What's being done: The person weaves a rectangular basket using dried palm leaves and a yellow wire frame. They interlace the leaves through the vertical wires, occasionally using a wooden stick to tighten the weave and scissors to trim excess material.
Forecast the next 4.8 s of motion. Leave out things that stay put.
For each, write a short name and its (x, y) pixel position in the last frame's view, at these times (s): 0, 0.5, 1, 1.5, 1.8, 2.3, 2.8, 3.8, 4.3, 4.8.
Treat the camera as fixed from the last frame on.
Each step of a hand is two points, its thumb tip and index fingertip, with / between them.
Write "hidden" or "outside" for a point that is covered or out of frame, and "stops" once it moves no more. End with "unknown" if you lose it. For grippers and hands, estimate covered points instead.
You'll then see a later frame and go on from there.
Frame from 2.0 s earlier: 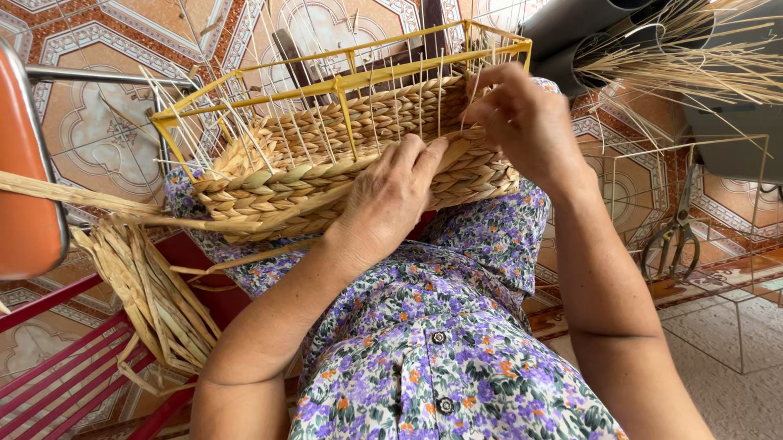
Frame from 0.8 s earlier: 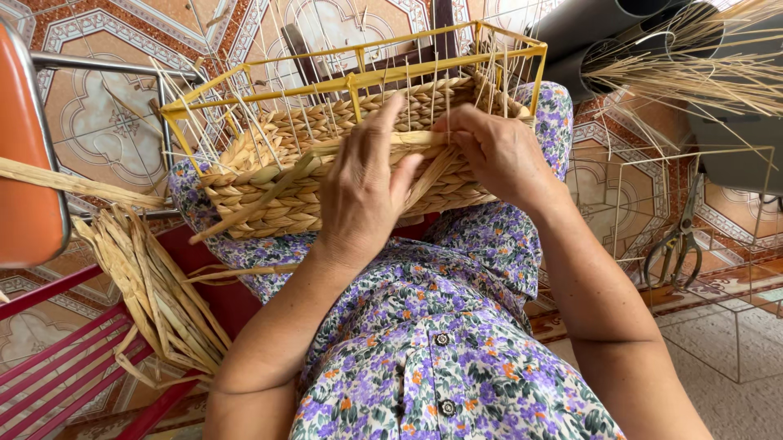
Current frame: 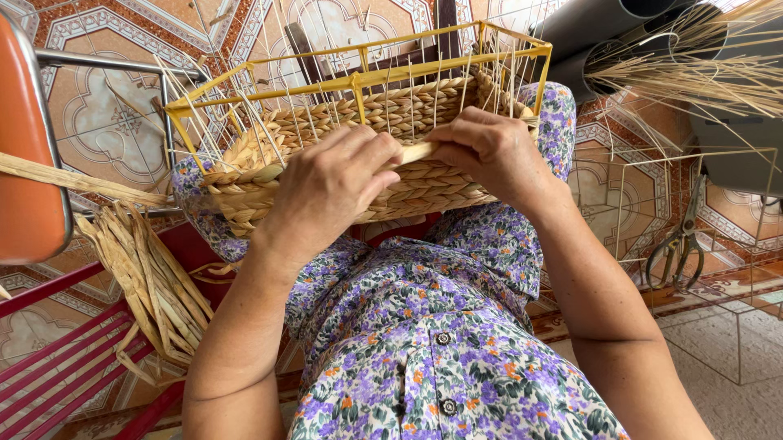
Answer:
woven basket with yellow wire frame: (361, 137) (364, 137) (365, 138) (366, 139) (366, 138) (368, 138) (369, 139) (373, 139) (378, 136) (379, 137)
dried palm leaf strand: (251, 181) (250, 258) (405, 208) (293, 210) (362, 134) (406, 210) (367, 171) (227, 177) (384, 166) (239, 203)
dried palm leaf strand: (410, 153) (320, 133) (248, 130) (276, 173) (350, 171) (264, 228) (370, 206) (277, 72) (250, 176) (257, 217)
left hand: (403, 171)/(398, 146) (439, 107)/(449, 97) (391, 156)/(377, 126) (393, 181)/(413, 144) (346, 140)/(332, 126) (432, 119)/(428, 124) (347, 176)/(340, 175) (405, 131)/(401, 126) (361, 166)/(345, 142) (377, 168)/(385, 149)
right hand: (438, 149)/(432, 135) (459, 125)/(459, 116) (443, 140)/(438, 133) (470, 102)/(471, 108) (418, 144)/(421, 135) (447, 123)/(441, 120) (428, 127)/(430, 125) (418, 133)/(422, 121) (410, 147)/(403, 137) (428, 110)/(429, 115)

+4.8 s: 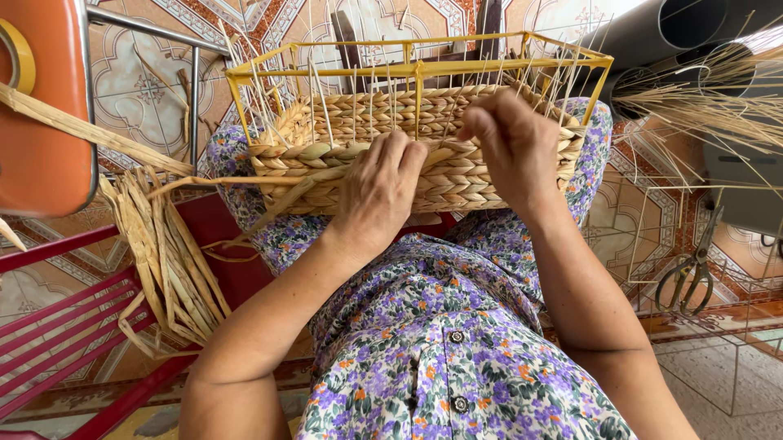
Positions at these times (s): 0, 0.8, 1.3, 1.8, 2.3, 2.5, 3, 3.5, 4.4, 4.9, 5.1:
woven basket with yellow wire frame: (416, 132) (418, 130) (420, 131) (418, 132) (415, 131) (413, 132) (415, 129) (422, 129) (455, 127) stops
dried palm leaf strand: (269, 181) (329, 59) (435, 57) (470, 93) (389, 121) (405, 108) (337, 157) (290, 161) (272, 204) (281, 174) (247, 186)
dried palm leaf strand: (294, 196) (408, 154) (357, 244) (361, 248) (362, 245) (362, 245) (362, 245) (362, 245) (429, 164) (422, 155) (408, 151)
left hand: (408, 163)/(421, 145) (402, 166)/(399, 151) (410, 117)/(420, 95) (380, 160)/(378, 182) (365, 159)/(379, 159) (368, 144)/(374, 138) (273, 153)/(285, 152) (312, 210)/(262, 167) (414, 183)/(418, 154) (414, 153)/(411, 163) (399, 141)/(393, 147)
right hand: (469, 111)/(469, 116) (435, 131)/(438, 119) (426, 128)/(429, 128) (430, 140)/(429, 119) (597, 132)/(602, 119) (568, 133)/(582, 110) (572, 125)/(577, 104) (587, 118)/(586, 98) (517, 152)/(501, 135) (439, 149)/(437, 145) (437, 160)/(434, 142)

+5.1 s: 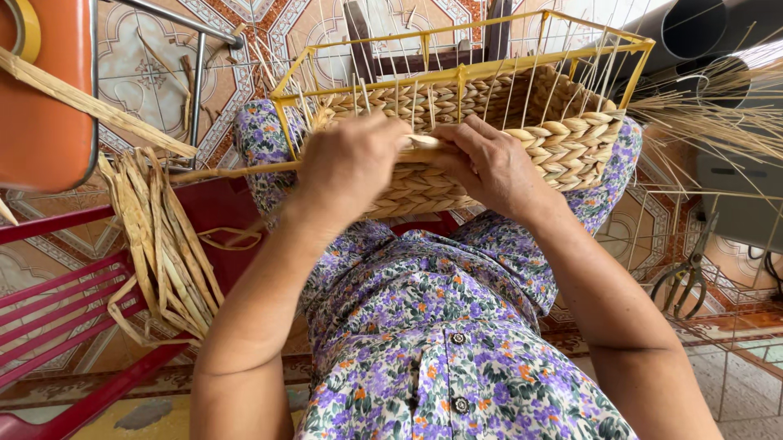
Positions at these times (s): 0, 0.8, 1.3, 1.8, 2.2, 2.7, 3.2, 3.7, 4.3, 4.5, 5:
dried palm leaf strand: (251, 170) (297, 245) (417, 172) (264, 128) (308, 137) (295, 138) (333, 172) (289, 186) (258, 166) (254, 131) (387, 178)
dried palm leaf strand: (416, 142) (319, 121) (289, 207) (246, 245) (275, 206) (389, 184) (354, 212) (268, 245) (245, 139) (259, 156) (257, 184)
left hand: (407, 132)/(400, 138) (457, 172)/(455, 166) (402, 190)/(384, 151) (406, 166)/(387, 152) (420, 122)/(424, 113) (378, 158)/(364, 138) (278, 198)/(269, 203) (378, 171)/(391, 147) (391, 140)/(393, 143) (409, 131)/(415, 124) (372, 162)/(368, 151)
right hand: (443, 154)/(442, 136) (448, 137)/(444, 126) (445, 128)/(450, 121) (423, 141)/(426, 132) (443, 131)/(443, 121) (421, 136)/(424, 132) (422, 132)/(427, 126) (431, 134)/(430, 124) (418, 134)/(422, 124) (426, 134)/(428, 124) (409, 139)/(401, 135)

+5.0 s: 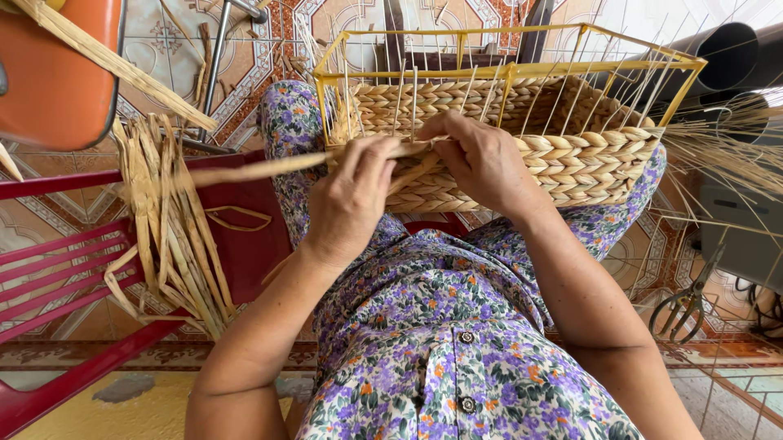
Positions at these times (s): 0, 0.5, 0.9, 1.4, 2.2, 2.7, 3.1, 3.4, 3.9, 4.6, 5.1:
dried palm leaf strand: (410, 175) (270, 212) (291, 81) (362, 145) (246, 180) (260, 197) (271, 209) (368, 172) (237, 189) (403, 78) (339, 157)
dried palm leaf strand: (281, 166) (264, 195) (261, 137) (285, 206) (252, 188) (332, 58) (410, 193) (267, 166) (238, 207) (255, 180) (347, 187)
left hand: (398, 156)/(395, 145) (390, 160)/(400, 142) (417, 149)/(404, 133) (421, 185)/(425, 175) (375, 155)/(384, 140) (394, 131)/(400, 116) (405, 160)/(410, 149) (349, 149)/(344, 141) (359, 159)/(363, 139) (396, 130)/(394, 126) (328, 162)/(321, 155)
right hand: (438, 138)/(430, 132) (443, 129)/(446, 124) (423, 130)/(428, 123) (418, 136)/(416, 128) (420, 139)/(423, 133) (412, 129)/(416, 122) (411, 133)/(410, 129) (405, 143)/(405, 130) (402, 128)/(405, 120) (402, 123)/(402, 117) (385, 131)/(388, 125)

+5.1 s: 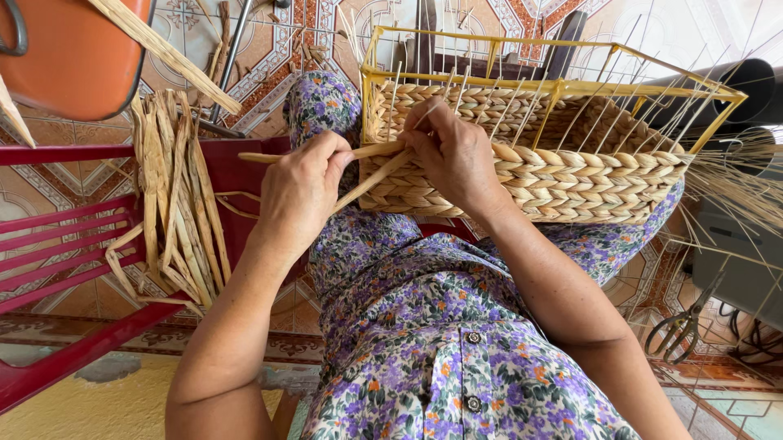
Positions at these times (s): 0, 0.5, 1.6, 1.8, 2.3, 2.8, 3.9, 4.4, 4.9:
dried palm leaf strand: (361, 153) (260, 150) (362, 159) (264, 185) (323, 66) (382, 69) (360, 135) hidden hidden
dried palm leaf strand: (367, 183) (239, 160) (359, 145) (257, 157) (305, 174) (347, 190) (318, 182) (361, 133) (377, 160)
left hand: (348, 156)/(341, 149) (365, 148)/(368, 138) (343, 147)/(329, 141) (362, 162)/(364, 134) (362, 147)/(349, 132) (359, 116)/(373, 97) (359, 161)/(373, 127) (358, 140)/(355, 130) (358, 134)/(352, 129)
right hand: (411, 130)/(415, 125) (395, 154)/(396, 135) (392, 131)/(396, 128) (394, 118)/(401, 114) (374, 125)/(378, 112) (382, 132)/(374, 112) (399, 126)/(394, 114) (396, 129)/(389, 117) (354, 131)/(369, 117)

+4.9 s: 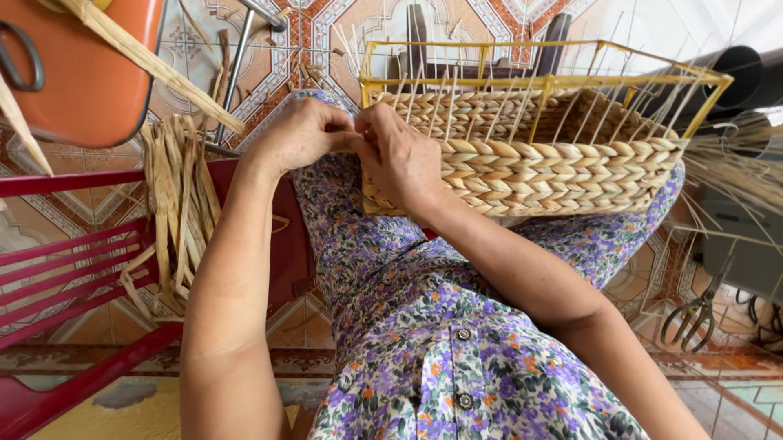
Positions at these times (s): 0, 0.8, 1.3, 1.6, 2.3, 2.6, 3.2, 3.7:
woven basket with yellow wire frame: (529, 134) (449, 169) (501, 197) (470, 180) (482, 186) (489, 195) stops
dried palm leaf strand: hidden (432, 163) (534, 234) (514, 236) (593, 255) (541, 280) (544, 222) (525, 214)
dried palm leaf strand: (378, 166) (431, 237) (552, 267) (523, 261) (545, 221) (560, 238) hidden hidden
left hand: (359, 145)/(352, 140) (274, 113)/(306, 68) (407, 227)/(393, 170) (457, 266)/(458, 245) (598, 272)/(628, 259) (541, 257)/(540, 236) (538, 236)/(570, 209) (561, 258)/(570, 231)
right hand: (355, 141)/(368, 127) (561, 224)/(568, 223) (612, 238)/(621, 220) (591, 232)/(603, 225) (599, 225)/(603, 220) (608, 221)/(619, 222) (574, 230)/(587, 222) (578, 232)/(579, 224)

